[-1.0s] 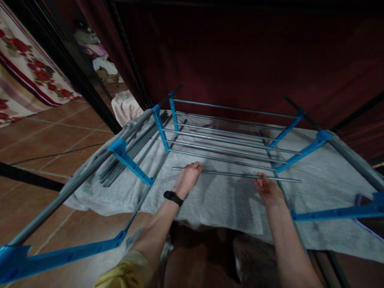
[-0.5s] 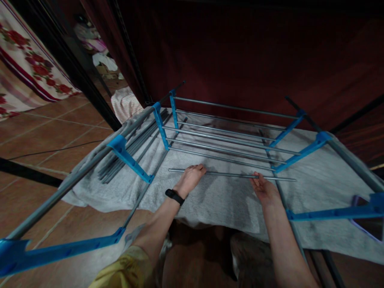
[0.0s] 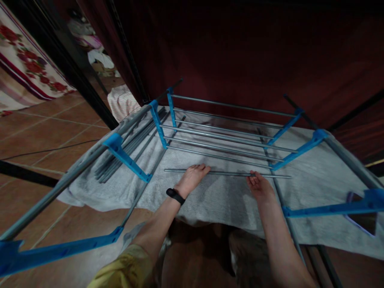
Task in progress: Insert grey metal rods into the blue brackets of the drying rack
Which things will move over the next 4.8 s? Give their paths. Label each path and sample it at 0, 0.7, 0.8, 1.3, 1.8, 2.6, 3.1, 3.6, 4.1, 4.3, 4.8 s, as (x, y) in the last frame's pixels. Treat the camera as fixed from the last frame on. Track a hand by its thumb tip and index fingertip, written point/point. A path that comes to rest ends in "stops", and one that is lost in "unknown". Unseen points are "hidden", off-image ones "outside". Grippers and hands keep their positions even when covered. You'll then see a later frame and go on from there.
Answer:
grey metal rod: (225, 174) (219, 169) (218, 168) (216, 169) (215, 168) stops
left hand: (203, 174)/(209, 172) (200, 169)/(205, 167) (199, 168)/(204, 167) (196, 168)/(199, 167) (199, 168)/(198, 167) stops
right hand: (254, 174)/(256, 173) (255, 172)/(258, 172) (256, 172)/(260, 172) (269, 173)/(270, 173) (278, 177)/(275, 174) (276, 175)/(274, 174) (274, 173)/(273, 173) (273, 173)/(273, 174) stops

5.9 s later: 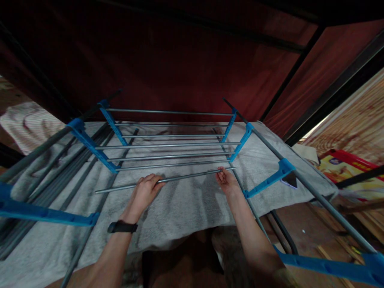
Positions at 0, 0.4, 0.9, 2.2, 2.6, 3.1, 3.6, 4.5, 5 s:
grey metal rod: (174, 178) (174, 179) (181, 179) (191, 180) (193, 181) (193, 184) (187, 183) (179, 183) (181, 183)
left hand: (164, 183)/(163, 182) (165, 184)/(164, 183) (164, 186)/(167, 184) (157, 190)/(162, 190) (158, 191)/(165, 189) (156, 193)/(164, 190) (155, 191)/(159, 188) stops
right hand: (221, 169)/(223, 169) (215, 171)/(216, 171) (213, 173)/(214, 172) (221, 173)/(221, 172) (221, 176)/(222, 174) (220, 181)/(222, 178) (224, 177)/(226, 177) (237, 176)/(234, 175) (240, 177)/(237, 175)

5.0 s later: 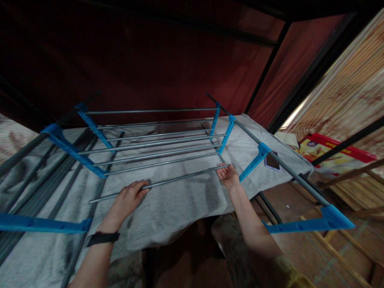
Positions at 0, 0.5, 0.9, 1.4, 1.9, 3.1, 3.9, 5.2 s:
grey metal rod: (173, 179) (171, 180) (171, 179) (170, 180) (171, 179) (175, 181) (181, 176) (179, 174)
left hand: (147, 190)/(149, 186) (146, 189)/(147, 187) (147, 188)/(149, 186) (149, 189)/(148, 187) (150, 188)/(149, 187) (152, 190)/(155, 188) (129, 190)/(133, 187) (120, 176)/(121, 179)
right hand: (229, 166)/(225, 165) (228, 166)/(226, 165) (228, 166)/(226, 164) (229, 166)/(226, 165) (229, 166)/(226, 164) (217, 170)/(217, 168) (228, 167)/(227, 167) (224, 168)/(223, 168)

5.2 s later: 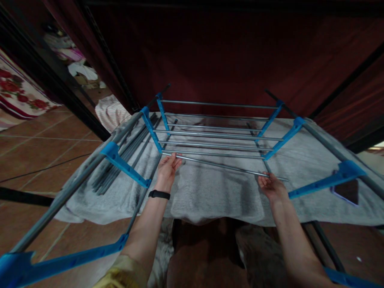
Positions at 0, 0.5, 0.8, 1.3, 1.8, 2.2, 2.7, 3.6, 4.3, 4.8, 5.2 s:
grey metal rod: (220, 166) (219, 166) (217, 165) (213, 164) (210, 161) (204, 159) (200, 158) (188, 155) (176, 148) (173, 143) (169, 140)
left hand: (175, 154)/(175, 156) (186, 156)/(184, 158) (194, 159)/(191, 158) (193, 158)/(190, 158) (196, 157)/(194, 156) (201, 158)/(199, 156) (200, 158)/(197, 155) (207, 161)/(204, 157) (204, 159)/(203, 155) (206, 160)/(205, 154) (206, 160)/(205, 152)
right hand: (269, 175)/(268, 175) (269, 174)/(268, 174) (267, 174)/(266, 174) (266, 178)/(266, 174) (264, 178)/(264, 174) (260, 178)/(262, 174) (261, 178)/(264, 175) (251, 175)/(254, 173) (240, 176)/(241, 177) (234, 178)/(234, 181) (233, 179)/(232, 180)

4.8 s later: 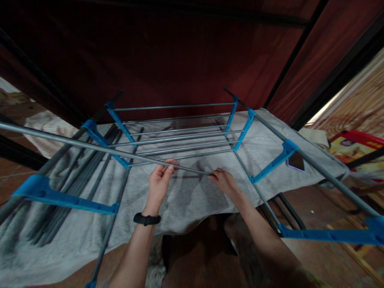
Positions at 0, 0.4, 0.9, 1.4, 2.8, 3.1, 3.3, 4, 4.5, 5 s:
grey metal rod: (136, 157) (130, 155) (128, 154) (127, 146) (138, 113) (149, 106) (149, 106) (188, 100) (208, 134) (197, 145)
left hand: (175, 167)/(174, 161) (175, 167)/(174, 159) (178, 169)/(175, 162) (181, 169)/(178, 161) (186, 172)/(182, 159) (191, 175)/(186, 161) (189, 174)/(185, 159) (181, 171)/(180, 163) (176, 175)/(174, 178) (165, 181)/(162, 184)
right hand: (210, 176)/(212, 179) (209, 178)/(209, 179) (210, 178)/(207, 178) (207, 181)/(203, 181) (196, 191)/(195, 191) (194, 191)/(192, 191) (193, 192)/(191, 191) (202, 178)/(198, 177) (211, 170)/(206, 169) (219, 164)/(216, 160)

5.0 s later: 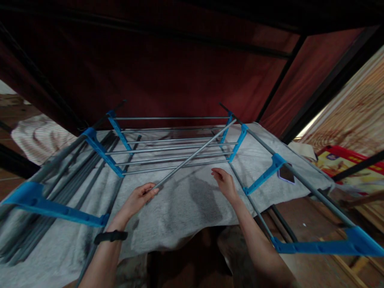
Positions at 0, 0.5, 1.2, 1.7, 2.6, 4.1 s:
grey metal rod: (193, 155) (196, 167) (194, 180) (193, 183) (185, 185) (183, 184)
left hand: (160, 191)/(156, 194) (161, 197)/(157, 198) (163, 198)/(160, 202) (163, 202)/(159, 205) (162, 196)/(159, 196) (162, 195)/(160, 194)
right hand: (215, 175)/(211, 171) (223, 168)/(220, 165) (231, 165)/(233, 164) (237, 164)/(236, 163) (241, 166)/(238, 165) (237, 166)/(238, 168)

